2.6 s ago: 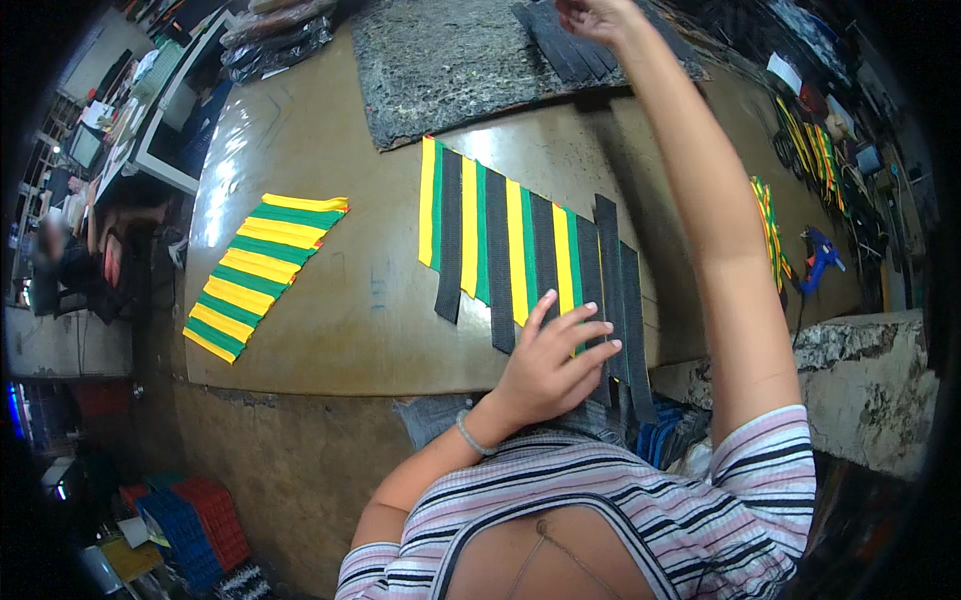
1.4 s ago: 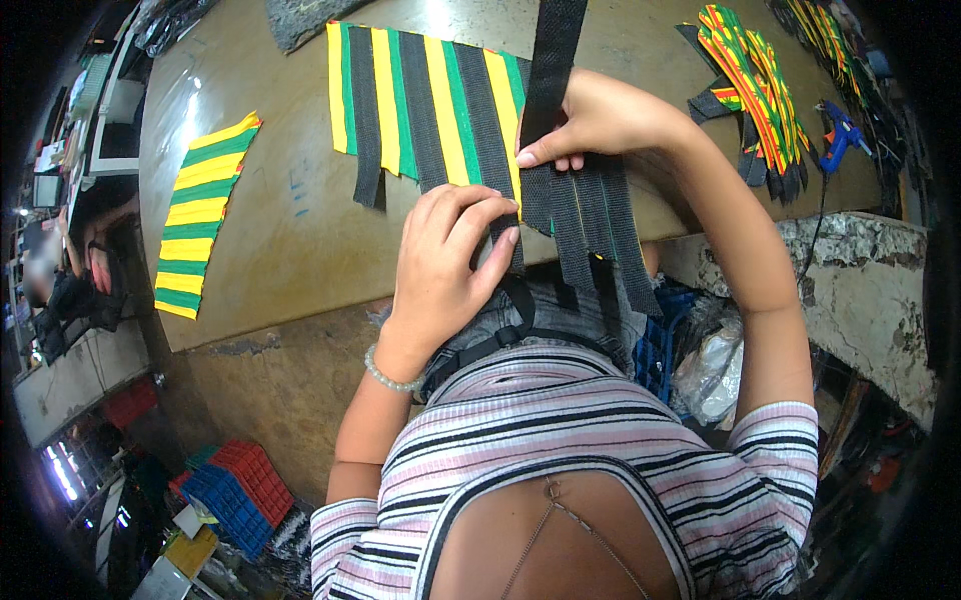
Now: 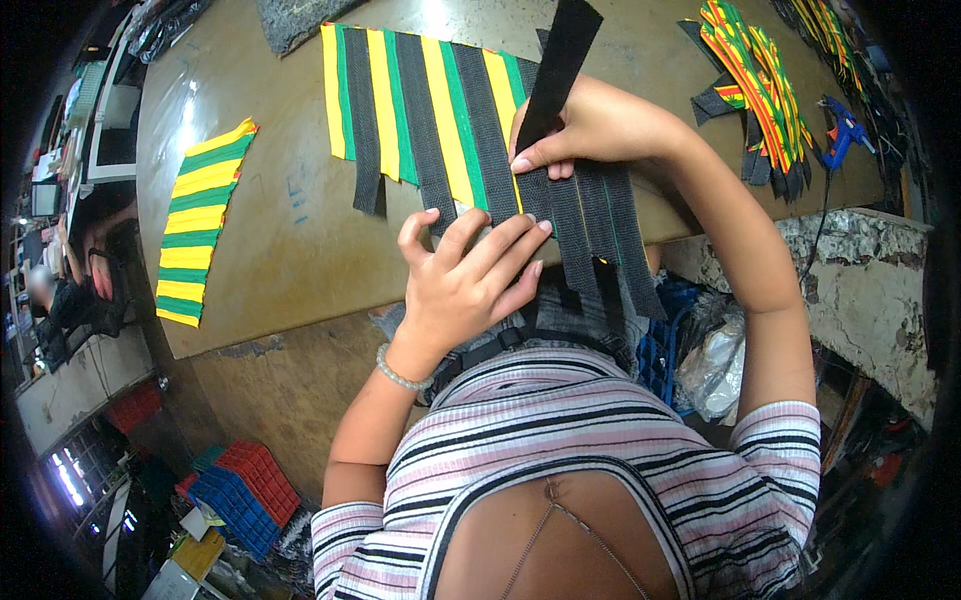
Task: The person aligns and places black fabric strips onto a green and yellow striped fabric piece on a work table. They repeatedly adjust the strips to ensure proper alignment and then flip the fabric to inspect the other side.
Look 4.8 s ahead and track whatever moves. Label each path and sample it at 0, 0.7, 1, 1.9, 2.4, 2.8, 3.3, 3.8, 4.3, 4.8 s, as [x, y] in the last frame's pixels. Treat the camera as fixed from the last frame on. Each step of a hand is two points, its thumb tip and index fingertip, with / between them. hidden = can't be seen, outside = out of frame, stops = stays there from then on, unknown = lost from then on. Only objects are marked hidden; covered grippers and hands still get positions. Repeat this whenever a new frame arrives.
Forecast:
black fabric strip: [541, 117] [541, 121] [539, 123] [523, 113] [517, 117] stops
left hand: [529, 261]/[539, 227] [520, 267]/[527, 244] [523, 271]/[531, 250] [532, 272]/[541, 232] [532, 274]/[542, 235] [534, 275]/[541, 237] [530, 208]/[535, 145] [530, 216]/[523, 134] unknown
right hand: [521, 168]/[523, 154] [521, 166]/[525, 155] [518, 167]/[520, 155] [506, 130]/[527, 120] [499, 105]/[536, 98] [499, 107]/[537, 98] [489, 98]/[527, 80] [488, 56]/[510, 62] [492, 55]/[515, 58] [485, 54]/[519, 47]

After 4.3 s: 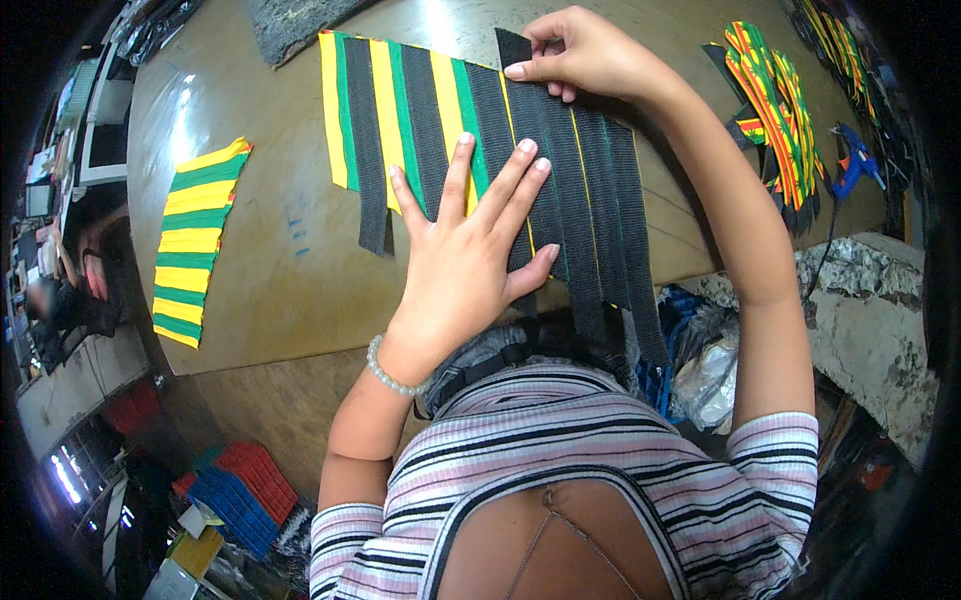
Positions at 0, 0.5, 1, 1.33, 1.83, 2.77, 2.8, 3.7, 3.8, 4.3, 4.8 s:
black fabric strip: hidden hidden hidden hidden hidden outside outside [200, 349] [222, 320] [501, 312] [512, 263]
black fabric strip: hidden hidden hidden hidden hidden outside outside [775, 8] [703, 14] outside outside
right hand: [506, 73]/[530, 75] [499, 71]/[535, 64] [527, 98]/[516, 85] [570, 285]/[548, 262] outside outside outside [753, 8]/[744, 4] [732, 18]/[744, 21] [535, 125]/[506, 125] [508, 245]/[479, 183]

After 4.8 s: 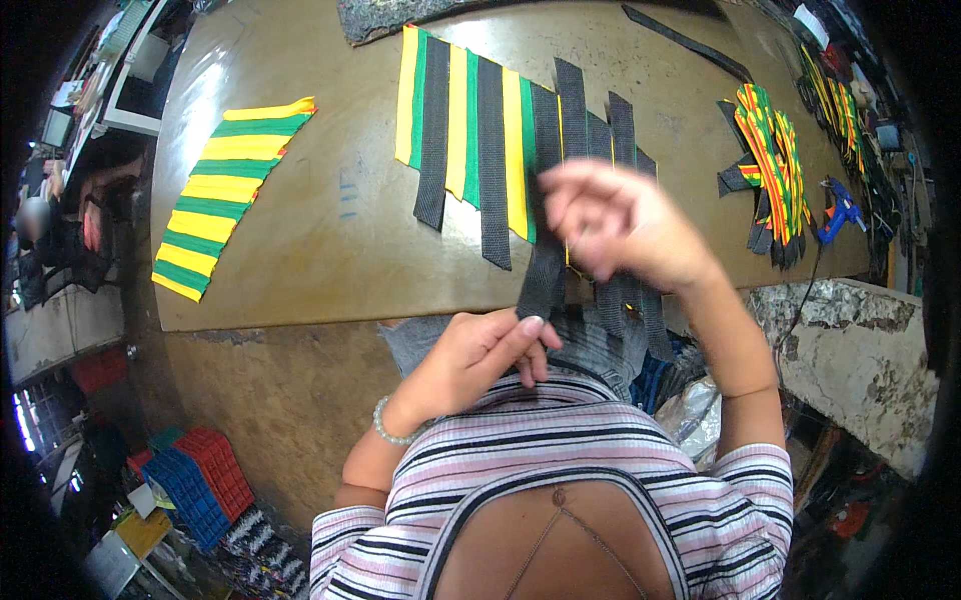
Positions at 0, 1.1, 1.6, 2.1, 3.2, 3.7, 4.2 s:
black fabric strip: [547, 255] [563, 121] [545, 116] [538, 121] [531, 123] [557, 126] [634, 209]
left hand: [529, 316]/[547, 339] [487, 257]/[497, 229] [499, 273]/[500, 230] [502, 276]/[501, 225] [493, 227]/[487, 215] [460, 214]/[457, 215] [429, 290]/[431, 177]
right hand: [566, 221]/[539, 175] [536, 186]/[524, 167] [522, 185]/[553, 175] [517, 193]/[547, 177] [513, 190]/[550, 176] [540, 149]/[529, 140] [680, 271]/[644, 233]

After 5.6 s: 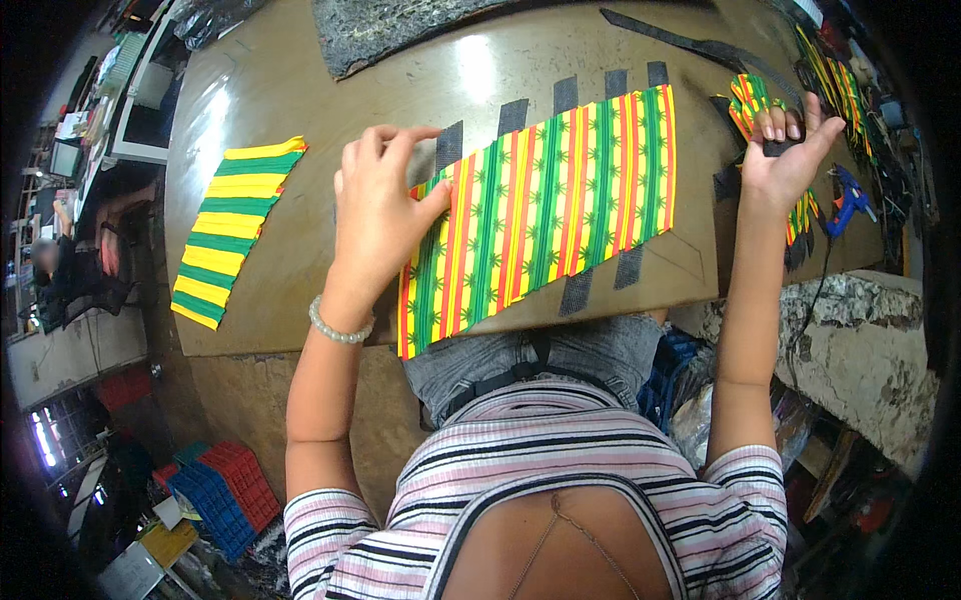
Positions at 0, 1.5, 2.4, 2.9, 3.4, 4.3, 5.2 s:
black fabric strip: [781, 144] [589, 68] stops
left hand: [446, 171]/[431, 145] [504, 166]/[495, 154] [494, 182]/[495, 174] [502, 177]/[496, 151] [504, 173]/[503, 134] [506, 169]/[502, 147] [509, 185]/[505, 132]
right hand: [826, 106]/[790, 75] [527, 152]/[525, 136] [521, 151]/[520, 135] [524, 157]/[531, 144] [527, 159]/[529, 144] [523, 172]/[525, 152] [515, 151]/[521, 143]

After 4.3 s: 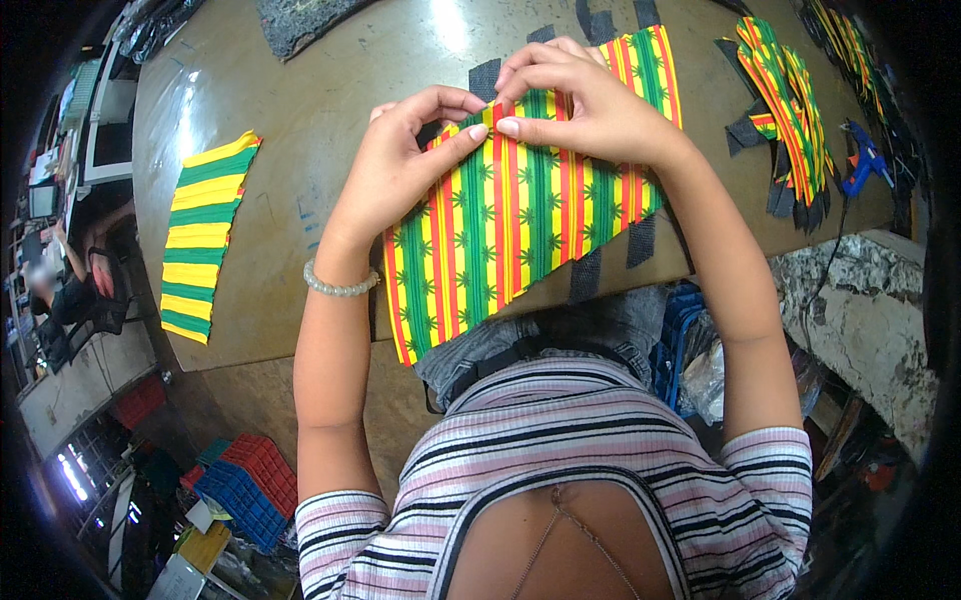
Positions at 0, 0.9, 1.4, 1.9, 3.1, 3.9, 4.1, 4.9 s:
green and yellow striped fabric panel with leaf-print reverse: [530, 195] [531, 193] [532, 193] [531, 196] [529, 195] [528, 191] [534, 70] [440, 157]
black fabric strip: [586, 277] [586, 277] [586, 277] [586, 277] [586, 277] [541, 314] [535, 225] [493, 137]
left hand: [487, 133]/[480, 107] [492, 151]/[481, 90] [492, 155]/[480, 118] [478, 160]/[486, 106] [480, 153]/[458, 97] [483, 146]/[457, 127] [416, 63]/[397, 3] [390, 232]/[385, 190]
right hand: [506, 134]/[507, 110] [496, 110]/[502, 99] [504, 98]/[504, 89] [539, 165]/[509, 141] [524, 125]/[503, 106] [657, 101]/[679, 73] [756, 44]/[730, 16] [686, 238]/[656, 210]

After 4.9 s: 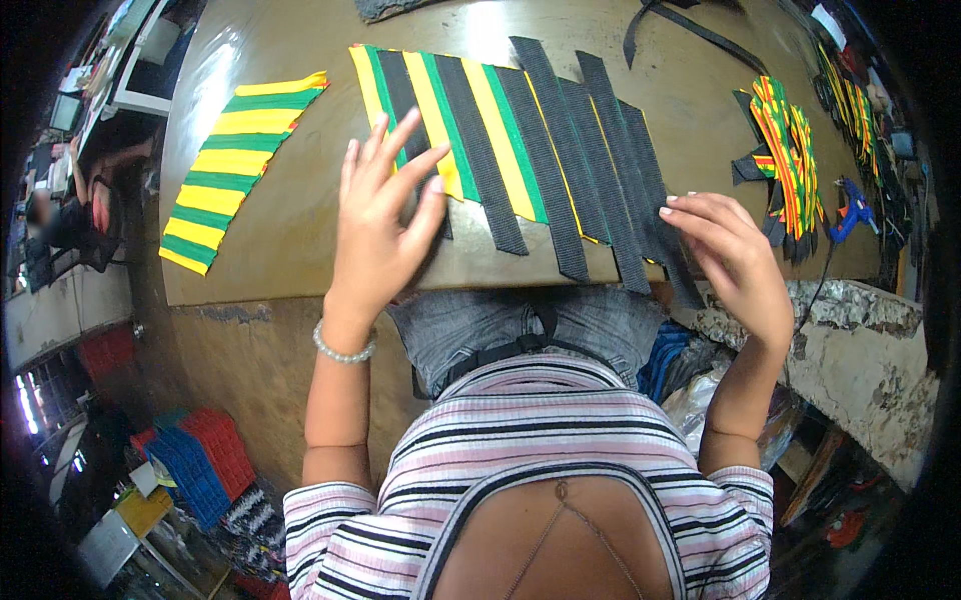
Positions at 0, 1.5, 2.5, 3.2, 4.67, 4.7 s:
left hand: [437, 189]/[442, 150] [472, 202]/[478, 141] [469, 191]/[478, 137] unknown
right hand: [692, 242]/[670, 213] [530, 232]/[488, 177] [539, 211]/[503, 184] [535, 233]/[500, 195] [526, 264]/[514, 231] [526, 264]/[514, 230]

